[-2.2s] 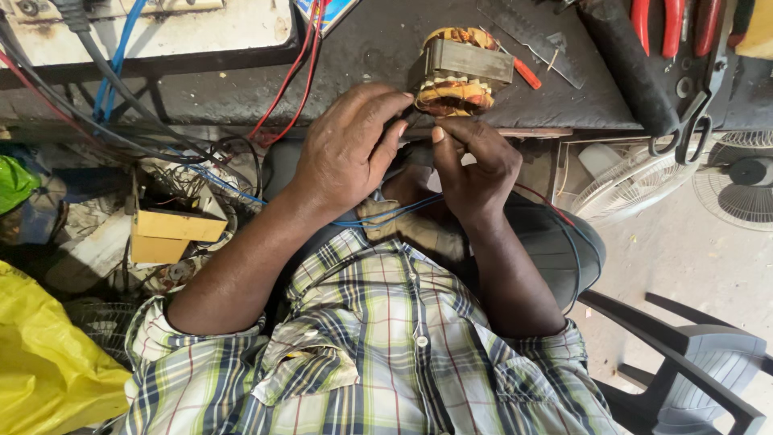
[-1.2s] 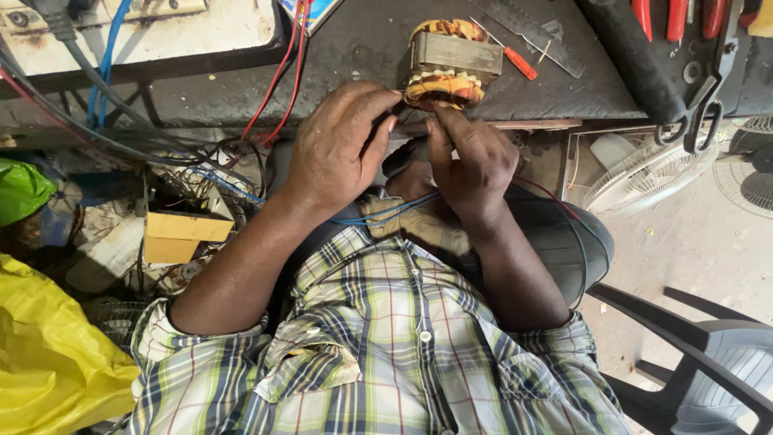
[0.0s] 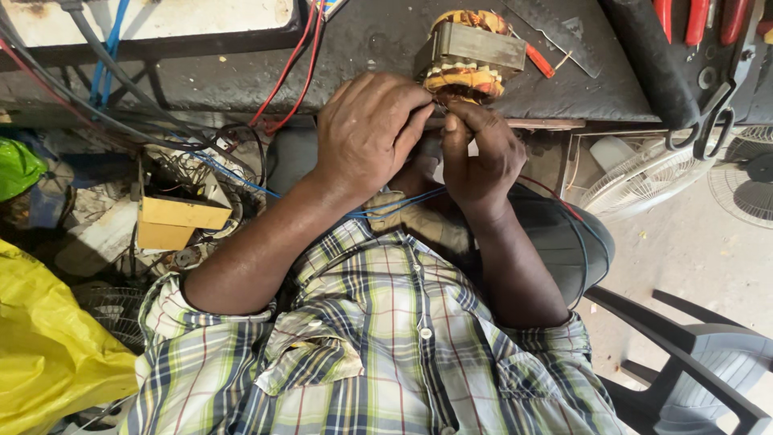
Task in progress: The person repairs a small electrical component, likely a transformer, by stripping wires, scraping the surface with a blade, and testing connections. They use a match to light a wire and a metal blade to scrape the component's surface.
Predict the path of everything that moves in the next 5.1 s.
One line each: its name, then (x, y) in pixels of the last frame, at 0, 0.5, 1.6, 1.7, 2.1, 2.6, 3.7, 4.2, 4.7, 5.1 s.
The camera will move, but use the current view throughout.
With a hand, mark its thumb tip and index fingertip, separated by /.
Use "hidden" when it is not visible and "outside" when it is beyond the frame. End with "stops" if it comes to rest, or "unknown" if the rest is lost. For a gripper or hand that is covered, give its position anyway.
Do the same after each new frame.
copper-wound motor stator: (471, 57) (469, 58) (472, 31) stops
blue matchbox: (333, 5) (333, 5) (333, 5) (333, 5) (333, 5) (333, 5) hidden outside (423, 200) (419, 206)
left hand: (430, 110)/(421, 98) (432, 107)/(419, 99) outside outside outside outside outside outside (417, 207)/(420, 174) (420, 218)/(415, 189)
right hand: (454, 115)/(456, 104) (452, 118)/(453, 104) (625, 1)/outside (623, 9)/outside (582, 44)/(604, 30) (557, 43)/(599, 10) (471, 232)/(479, 216) (460, 228)/(470, 212) (437, 239)/(466, 214) (429, 236)/(444, 223)

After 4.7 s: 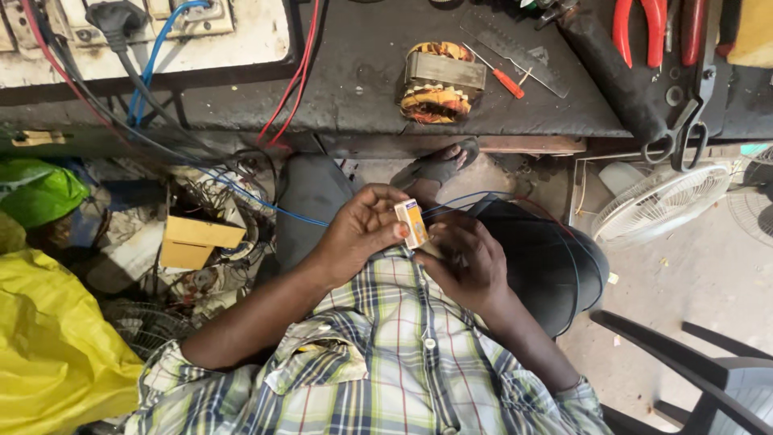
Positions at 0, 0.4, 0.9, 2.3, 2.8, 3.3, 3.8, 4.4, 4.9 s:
blue matchbox: (412, 224) (406, 230) (398, 229) (413, 240) (412, 243) (415, 245) (418, 246) (437, 235) (434, 236)
left hand: (400, 227)/(403, 197) (403, 236)/(399, 211) (392, 218)/(397, 212) (410, 218)/(413, 220) (414, 224)/(418, 226) (422, 225)/(427, 232) (418, 238)/(427, 235) (434, 257)/(450, 211) (431, 260)/(438, 211)
right hand: (418, 255)/(440, 230) (411, 252)/(422, 238) (403, 264)/(409, 251) (422, 254)/(421, 245) (422, 271)/(417, 257) (425, 264)/(432, 256) (436, 260)/(449, 254) (456, 241)/(468, 236) (467, 253)/(470, 238)

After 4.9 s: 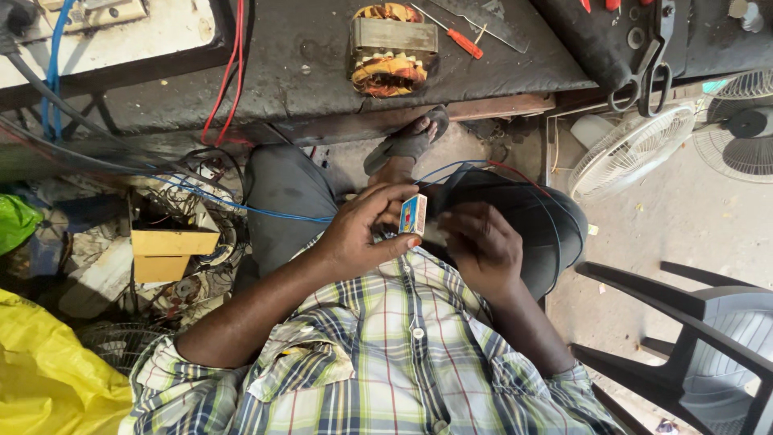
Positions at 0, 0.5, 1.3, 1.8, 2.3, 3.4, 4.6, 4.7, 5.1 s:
blue matchbox: (413, 215) (415, 220) (406, 214) (340, 213) (304, 231) (303, 227) (318, 219) (318, 191) (328, 66)
matchstick: hidden hidden (455, 183) (470, 158) (439, 124) (412, 111) hidden hidden hidden
left hand: (412, 241)/(413, 189) (410, 246)/(411, 202) (404, 241)/(399, 199) (341, 234)/(326, 202) (293, 228)/(297, 219) (292, 219)/(297, 212) (319, 237)/(308, 205) (324, 217)/(304, 170) (338, 105)/(314, 39)
right hand: (448, 230)/(448, 214) (458, 194)/(449, 187) (466, 188)/(465, 183) (484, 171)/(490, 164) (451, 132)/(460, 124) (419, 119)/(432, 119) (685, 217)/(711, 199) (668, 203)/(692, 187) (521, 61)/(528, 31)

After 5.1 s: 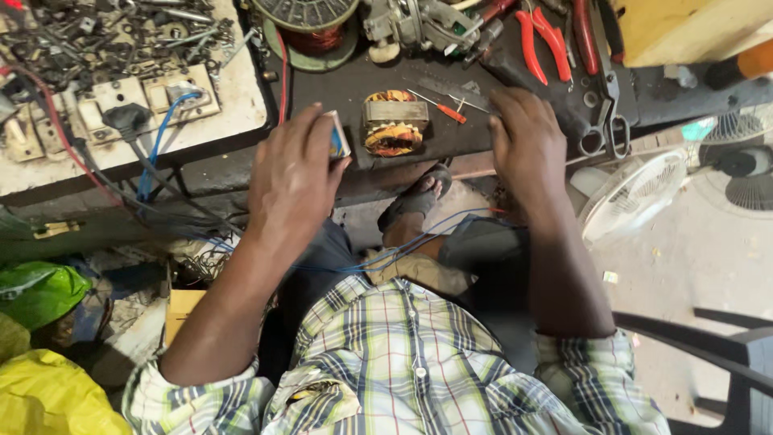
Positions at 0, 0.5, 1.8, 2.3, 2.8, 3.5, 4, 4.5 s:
blue matchbox: (337, 137) (312, 109) stops
flat metal scraping blade: (449, 89) (448, 86) (506, 32) (506, 24) (500, 34) (507, 259) (450, 210) (378, 169)
left hand: (343, 163)/(325, 116) (345, 181)/(332, 151) outside outside unknown
right hand: (490, 127)/(492, 104) (486, 119)/(493, 97) (527, 85)/(531, 85) (533, 76)/(538, 76) (530, 89)/(523, 75) (495, 249)/(489, 233) (447, 215)/(452, 200) (410, 180)/(399, 166)

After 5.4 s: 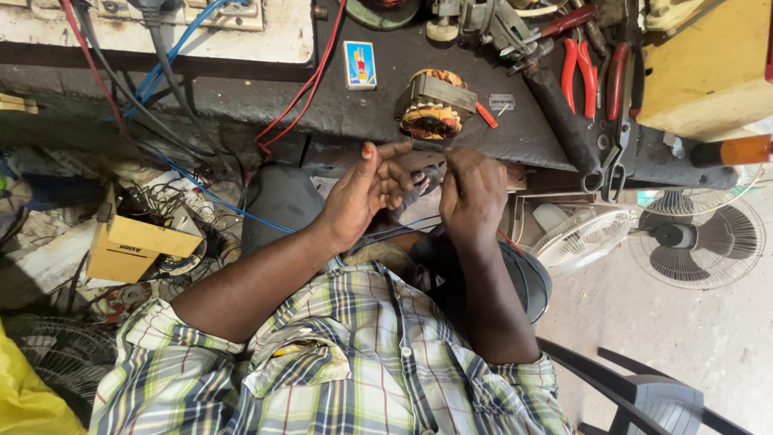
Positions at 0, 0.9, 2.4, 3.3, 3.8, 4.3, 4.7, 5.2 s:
left hand: (364, 147)/(408, 150) (362, 150)/(407, 156) (391, 177)/(411, 148) (390, 173)/(408, 145) (392, 168)/(413, 141) (383, 165)/(408, 152) (381, 166)/(404, 151) (379, 156)/(416, 149)
right hand: (451, 171)/(447, 155) (442, 168)/(435, 152) (470, 171)/(469, 162) (440, 159)/(440, 151) (432, 160)/(433, 151) (431, 163)/(430, 152) (452, 165)/(450, 156) (439, 161)/(437, 146)

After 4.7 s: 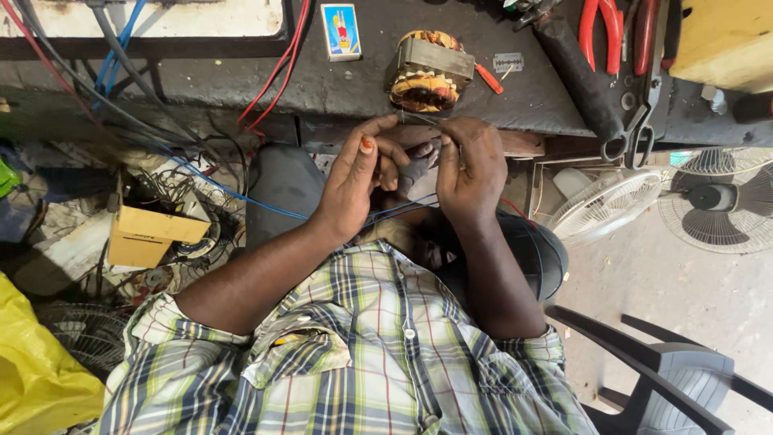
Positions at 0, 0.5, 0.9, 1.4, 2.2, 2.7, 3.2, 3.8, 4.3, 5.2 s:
flat metal scraping blade: (422, 118) (409, 114) (404, 120) (418, 123) (397, 120) (426, 142) (414, 119) (413, 144) (432, 178) (418, 163)
left hand: (365, 142)/(394, 123) (362, 131)/(407, 120) (360, 134)/(403, 124) (359, 142)/(396, 128) (351, 131)/(405, 123) (353, 137)/(399, 125) (359, 134)/(408, 122) (355, 141)/(400, 136) (392, 116)/(393, 61) (445, 68)/(443, 36)
right hand: (446, 137)/(443, 127) (432, 132)/(428, 116) (430, 136)/(423, 118) (442, 144)/(434, 129) (430, 138)/(421, 118) (450, 150)/(444, 136) (438, 135)/(434, 118) (444, 155)/(439, 140) (430, 188)/(432, 171) (406, 178)/(426, 147)

